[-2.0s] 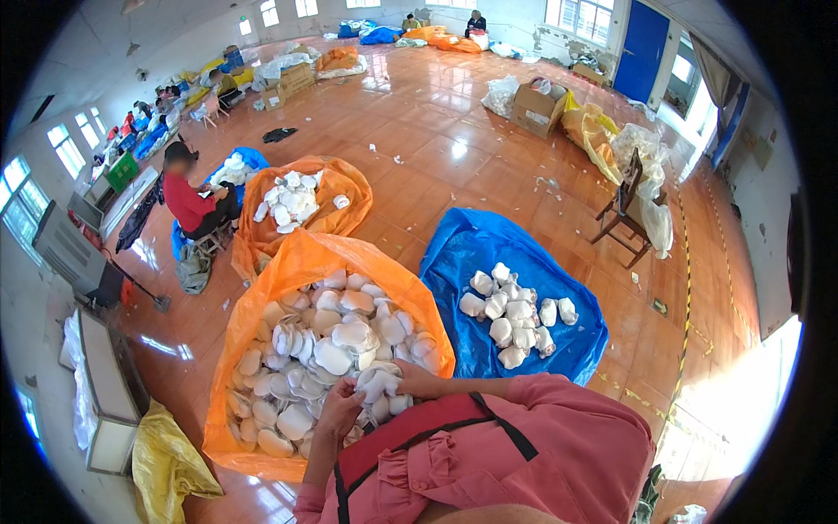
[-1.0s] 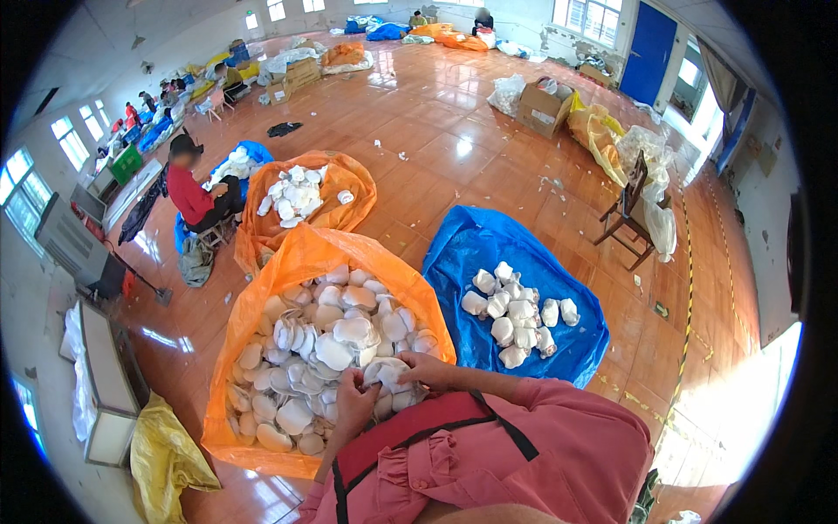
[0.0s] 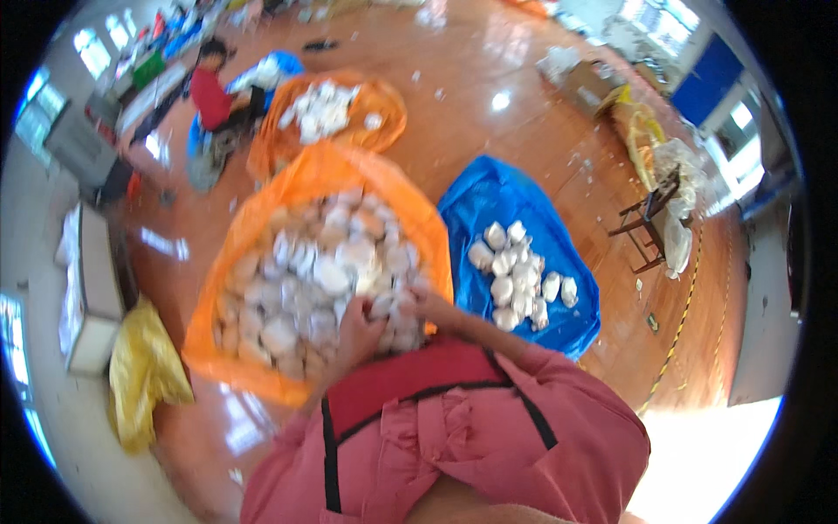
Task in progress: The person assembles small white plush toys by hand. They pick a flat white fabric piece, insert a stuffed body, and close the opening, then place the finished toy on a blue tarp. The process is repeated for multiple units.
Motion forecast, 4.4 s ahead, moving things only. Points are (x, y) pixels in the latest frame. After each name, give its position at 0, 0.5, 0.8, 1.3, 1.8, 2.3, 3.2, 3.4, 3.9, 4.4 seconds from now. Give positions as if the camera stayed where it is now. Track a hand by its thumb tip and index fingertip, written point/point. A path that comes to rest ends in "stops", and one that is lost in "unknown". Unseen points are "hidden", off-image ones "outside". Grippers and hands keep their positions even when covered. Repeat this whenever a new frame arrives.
bundle of white fabric pads in mesh wrap: (393, 314) (394, 324) (390, 324) (396, 331) (398, 339) (398, 345) (394, 341) (392, 338) (389, 317) (397, 312)
left hand: (383, 317)/(370, 305) (383, 326)/(373, 313) (380, 325)/(370, 311) (385, 322)/(380, 320) (387, 330)/(380, 322) (385, 337)/(378, 330) (384, 331)/(374, 324) (382, 327)/(373, 321) (371, 311)/(363, 305) (382, 310)/(376, 296)
right hand: (398, 310)/(394, 294) (398, 323)/(396, 305) (387, 316)/(391, 303) (391, 313)/(393, 302) (403, 321)/(401, 316) (400, 334)/(398, 321) (394, 327)/(397, 318) (395, 331)/(395, 320) (390, 295)/(391, 272) (393, 301)/(381, 280)

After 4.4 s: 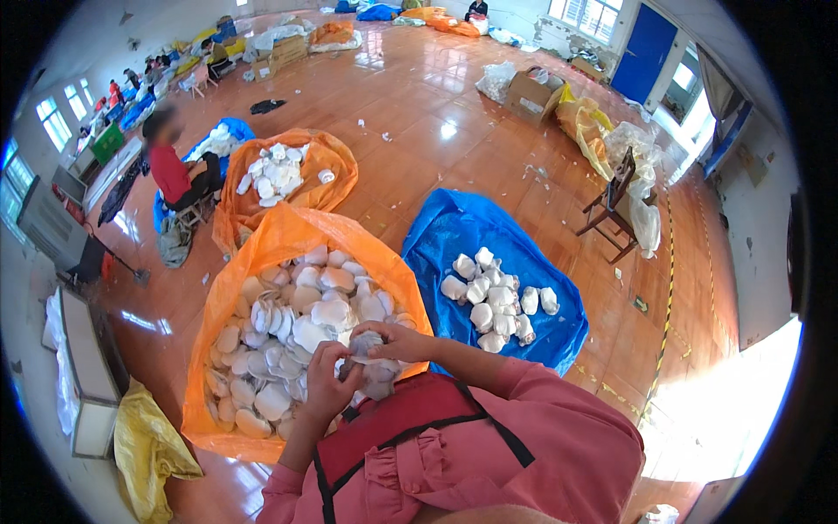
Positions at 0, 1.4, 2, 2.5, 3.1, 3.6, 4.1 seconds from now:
bundle of white fabric pads in mesh wrap: (372, 365) (374, 364) (375, 362) (378, 365) (383, 368) (373, 349) (358, 318)
left hand: (357, 367)/(348, 355) (368, 378)/(357, 353) (376, 382)/(350, 335) (380, 392)/(365, 338) (382, 380)/(374, 343) (357, 356)/(354, 327) (362, 343)/(349, 319)
right hand: (366, 357)/(351, 339) (373, 343)/(358, 336) (376, 347)/(358, 336) (379, 347)/(363, 340) (373, 338)/(362, 339) (369, 317)/(363, 313) (361, 295)/(363, 300)

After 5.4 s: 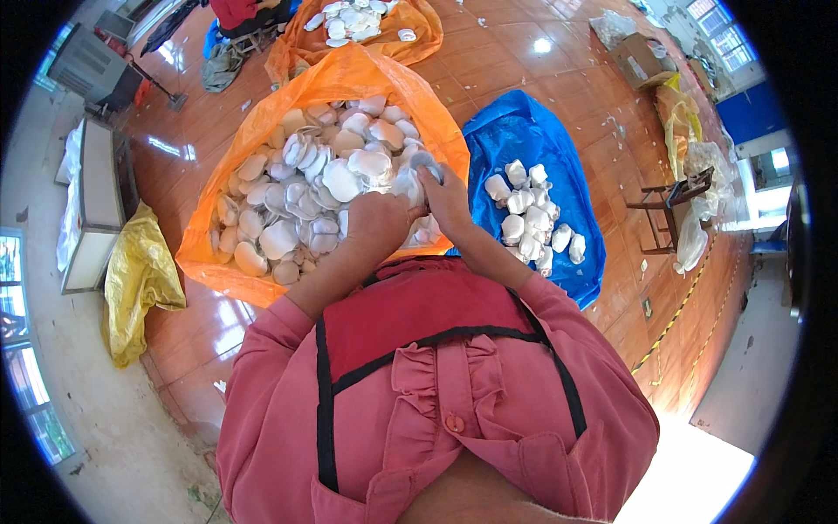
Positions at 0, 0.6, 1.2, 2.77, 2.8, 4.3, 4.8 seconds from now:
bundle of white fabric pads in mesh wrap: (414, 196) (417, 209) (397, 219) (402, 245) (400, 244) (410, 247) (415, 248)
left hand: (422, 215)/(395, 217) (412, 233)/(385, 230) (376, 183)/(385, 191) (390, 227)/(366, 228) (391, 226)/(371, 224) (420, 235)/(406, 223) (429, 239)/(417, 226)
right hand: (420, 169)/(426, 170) (428, 178)/(423, 183) (413, 198)/(413, 172) (414, 201)/(419, 195) (415, 199)/(419, 193) (413, 196)/(414, 196) (420, 196)/(416, 199)

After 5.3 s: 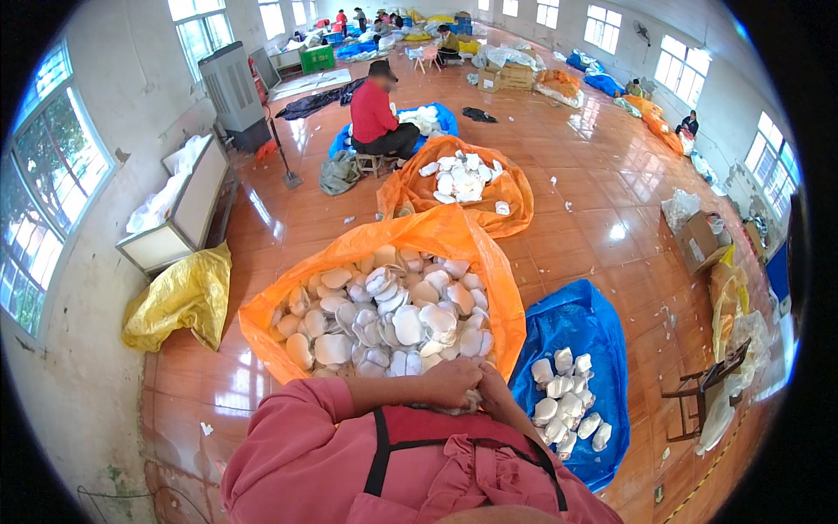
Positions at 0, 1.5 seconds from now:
bundle of white fabric pads in mesh wrap: (461, 401) (438, 385)
left hand: (469, 398)/(469, 384) (445, 362)/(446, 362)

